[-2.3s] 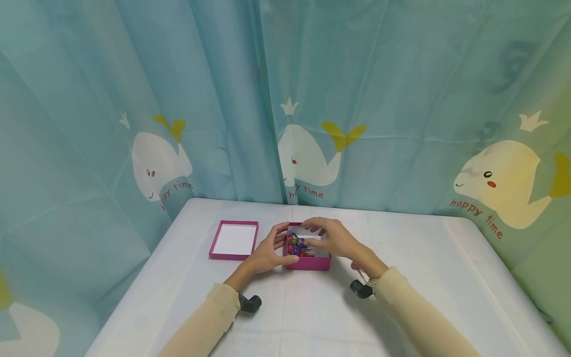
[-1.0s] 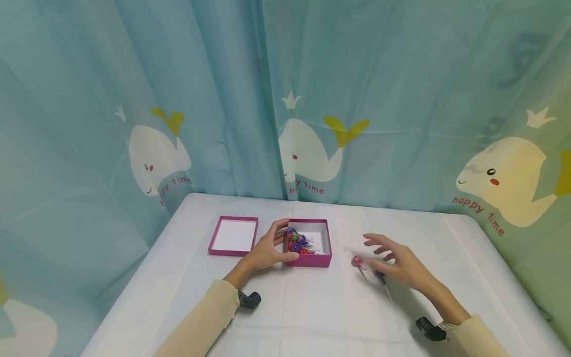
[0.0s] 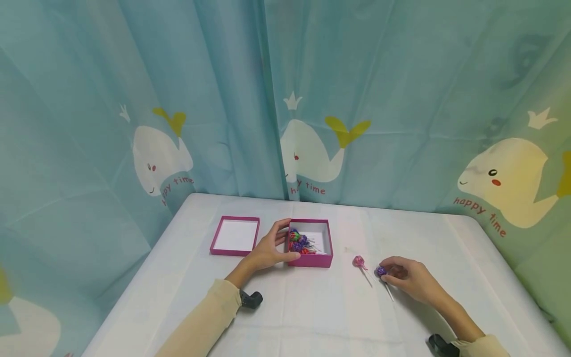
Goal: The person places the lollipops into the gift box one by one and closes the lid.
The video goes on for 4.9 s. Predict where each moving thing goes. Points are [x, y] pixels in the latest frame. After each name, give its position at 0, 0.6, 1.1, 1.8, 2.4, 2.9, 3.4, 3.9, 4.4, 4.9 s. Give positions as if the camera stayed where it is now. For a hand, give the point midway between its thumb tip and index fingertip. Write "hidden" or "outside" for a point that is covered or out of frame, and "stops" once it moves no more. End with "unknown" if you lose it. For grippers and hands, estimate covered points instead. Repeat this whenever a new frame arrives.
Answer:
purple lollipop: [380, 273] [380, 271] [380, 269] [369, 244] [346, 225] [321, 222] [308, 229] [305, 241] [304, 246] [305, 247]
right hand: [381, 275] [381, 274] [381, 272] [369, 247] [345, 228] [322, 224] [308, 231] [305, 244] stops

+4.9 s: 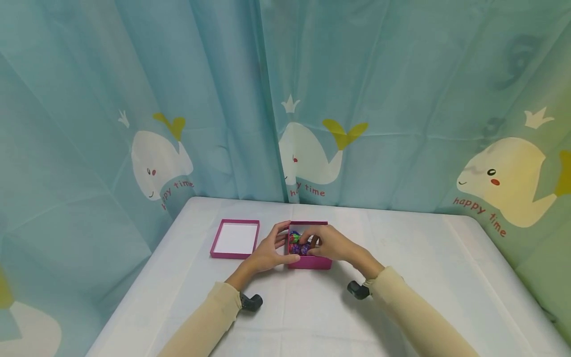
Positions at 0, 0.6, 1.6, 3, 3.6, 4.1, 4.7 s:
pink lollipop: [358, 264] [358, 264] [358, 264] [359, 261] [359, 260] [359, 260] [357, 249]
right hand: [304, 250] [302, 247] [335, 239] [357, 263] [358, 264] [357, 264] [357, 253]

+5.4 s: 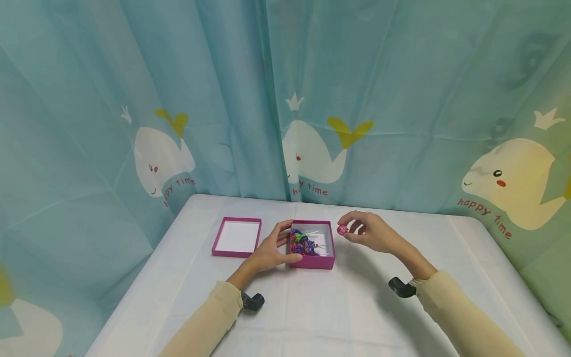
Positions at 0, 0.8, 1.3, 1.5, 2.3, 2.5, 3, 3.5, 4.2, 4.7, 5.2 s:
pink lollipop: [342, 230] [318, 224] [309, 224] [307, 228] [305, 238] stops
right hand: [342, 233] [318, 226] [308, 227] [306, 231] [304, 240] [304, 241] [302, 242] [302, 242] [302, 239] [304, 237] [304, 230]

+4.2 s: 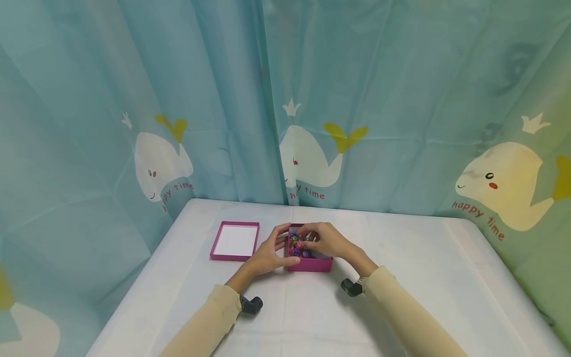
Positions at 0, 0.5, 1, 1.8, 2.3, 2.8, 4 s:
magenta gift box lid: [235, 241] [235, 241] [235, 241] [235, 241] [235, 241] [235, 241] [239, 227]
right hand: [300, 241] [301, 239] [301, 232] [288, 226] [264, 226] [252, 233] [255, 222]

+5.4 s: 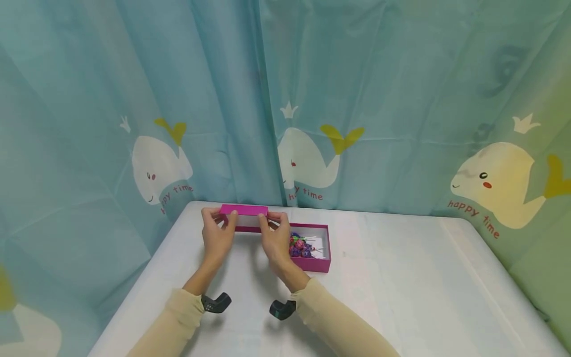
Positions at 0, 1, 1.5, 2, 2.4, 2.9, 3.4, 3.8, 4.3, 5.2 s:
magenta gift box lid: [244, 217] [248, 212] [252, 209] [257, 209] [264, 212] [280, 216] [301, 223] [309, 232] [309, 237] [308, 240]
left hand: [227, 212] [230, 214] [236, 214] [240, 215] [247, 217] [264, 223] [286, 229] [293, 237] [295, 243] [294, 247]
right hand: [262, 215] [267, 214] [269, 212] [273, 215] [279, 217] [297, 224] [318, 232] [325, 241] [325, 246] [325, 250]

